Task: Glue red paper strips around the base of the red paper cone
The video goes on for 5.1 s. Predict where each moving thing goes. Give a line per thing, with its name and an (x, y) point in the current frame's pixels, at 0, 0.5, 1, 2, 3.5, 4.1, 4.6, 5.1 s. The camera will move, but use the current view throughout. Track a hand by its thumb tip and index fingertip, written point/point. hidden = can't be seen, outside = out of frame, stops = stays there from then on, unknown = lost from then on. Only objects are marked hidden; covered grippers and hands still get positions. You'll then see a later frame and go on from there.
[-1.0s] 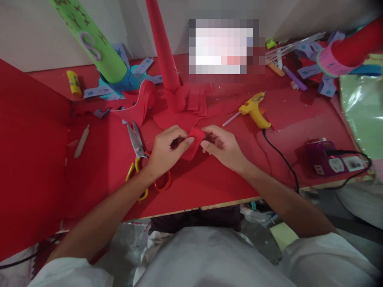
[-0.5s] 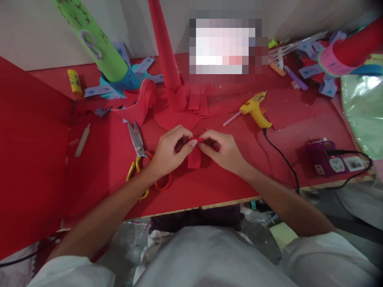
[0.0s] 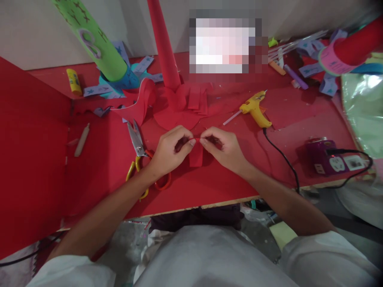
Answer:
folded red paper strip: (196, 151) (197, 152) (198, 150) (208, 133) (210, 134) (210, 135) (211, 134) (214, 131)
right hand: (200, 140)/(201, 145) (200, 140)/(202, 145) (202, 137)/(204, 144) (209, 130)/(213, 139) (214, 131)/(215, 137) (213, 134)/(215, 140) (215, 131)/(216, 138) (221, 127)/(220, 133)

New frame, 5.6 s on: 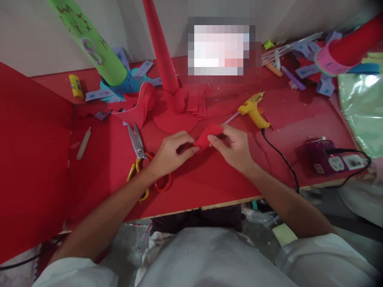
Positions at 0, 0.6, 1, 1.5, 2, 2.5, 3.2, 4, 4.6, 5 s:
folded red paper strip: (207, 136) (201, 127) (203, 127) (200, 126) (196, 139) (200, 152) (200, 156) (197, 158) stops
left hand: (200, 147)/(194, 149) (196, 144)/(195, 145) (196, 143)/(193, 145) (196, 145)/(192, 149) (194, 141)/(189, 149) (200, 147)/(191, 153) (196, 146)/(194, 149) stops
right hand: (208, 135)/(211, 141) (198, 145)/(195, 145) (198, 145)/(196, 147) (199, 146)/(199, 148) (194, 151)/(200, 157) (199, 144)/(208, 151) (199, 144)/(202, 149) (198, 147)/(198, 149) (199, 146)/(200, 149) (200, 144)/(202, 148)

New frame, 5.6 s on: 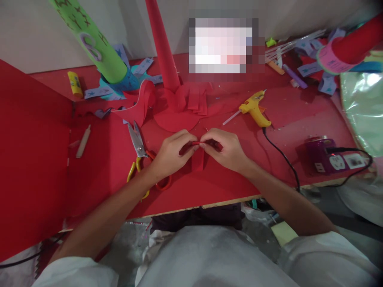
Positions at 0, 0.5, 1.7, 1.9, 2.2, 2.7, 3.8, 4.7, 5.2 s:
folded red paper strip: (198, 155) (197, 156) (199, 155) (199, 155) (200, 156) (199, 156) (200, 157) (199, 127) (188, 123)
left hand: (197, 145)/(196, 146) (195, 145)/(195, 147) (194, 144)/(192, 146) (195, 145)/(192, 146) (195, 147)/(193, 149) (194, 147)/(194, 148) (198, 148)/(195, 145) (189, 140)/(193, 118) (183, 129)/(180, 135)
right hand: (201, 144)/(202, 147) (202, 143)/(203, 146) (203, 142)/(203, 146) (203, 142)/(205, 145) (203, 146)/(205, 147) (202, 146)/(203, 147) (203, 145)/(205, 146) (211, 137)/(206, 142) (206, 126)/(203, 129)

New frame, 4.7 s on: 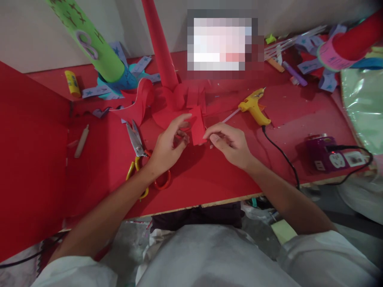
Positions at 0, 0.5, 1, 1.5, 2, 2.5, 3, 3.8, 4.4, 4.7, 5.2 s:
folded red paper strip: (197, 126) (186, 122) (171, 116) (196, 98) (193, 93) stops
long red paper strip: hidden hidden hidden hidden hidden hidden hidden hidden (210, 113) (204, 125) (191, 139)
left hand: (188, 139)/(191, 117) (181, 128)/(179, 134) (173, 120)/(170, 130) (179, 128)/(183, 129) (181, 130)/(186, 131) (182, 130)/(186, 132) (183, 132)/(188, 132) (184, 137)/(192, 135) (188, 145)/(197, 135) (189, 143)/(193, 139) (191, 143)/(195, 141)
right hand: (210, 136)/(204, 141) (204, 124)/(202, 128) (184, 139)/(177, 133) (202, 111)/(196, 96) (193, 126)/(186, 120) (196, 127)/(187, 124) (194, 126)/(185, 117) (196, 123)/(186, 119) (204, 117)/(193, 118) (197, 129)/(185, 128) (194, 153)/(181, 156)

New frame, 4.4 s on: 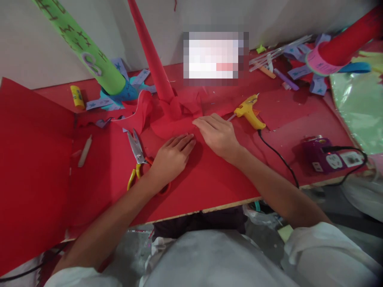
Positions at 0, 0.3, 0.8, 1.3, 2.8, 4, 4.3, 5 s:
long red paper strip: (206, 120) (201, 132) (189, 145) (204, 134) (190, 157) (198, 171) stops
yellow hot glue gun: (247, 110) (247, 110) (247, 110) (247, 110) (245, 110) (223, 104) (235, 94) (234, 94)
left hand: (188, 151)/(196, 141) (188, 149)/(192, 146) (189, 149)/(193, 147) (195, 155)/(194, 152) (185, 144)/(189, 141) (187, 147)/(191, 139) (194, 161)/(205, 155) (196, 162)/(204, 159)
right hand: (201, 124)/(191, 126) (195, 136)/(183, 135) (192, 159)/(180, 163) (221, 106)/(219, 110) (246, 124)/(252, 115) (224, 119)/(223, 112) (232, 107)/(235, 100) (226, 106)/(224, 113)

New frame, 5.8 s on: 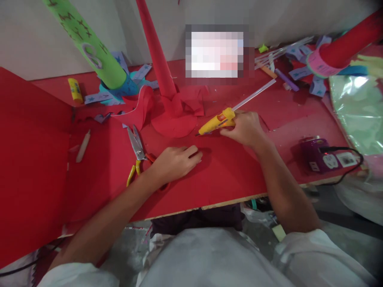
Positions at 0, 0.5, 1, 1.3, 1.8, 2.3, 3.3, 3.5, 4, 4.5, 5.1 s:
right hand: (222, 128)/(222, 122) (222, 129)/(219, 121) (223, 129)/(219, 121) (223, 129)/(220, 121) (224, 129)/(221, 121) (226, 129)/(224, 124) (228, 128)/(229, 126) (229, 128)/(230, 126) (229, 128)/(231, 127) (223, 127)/(227, 124) (223, 127)/(226, 123)

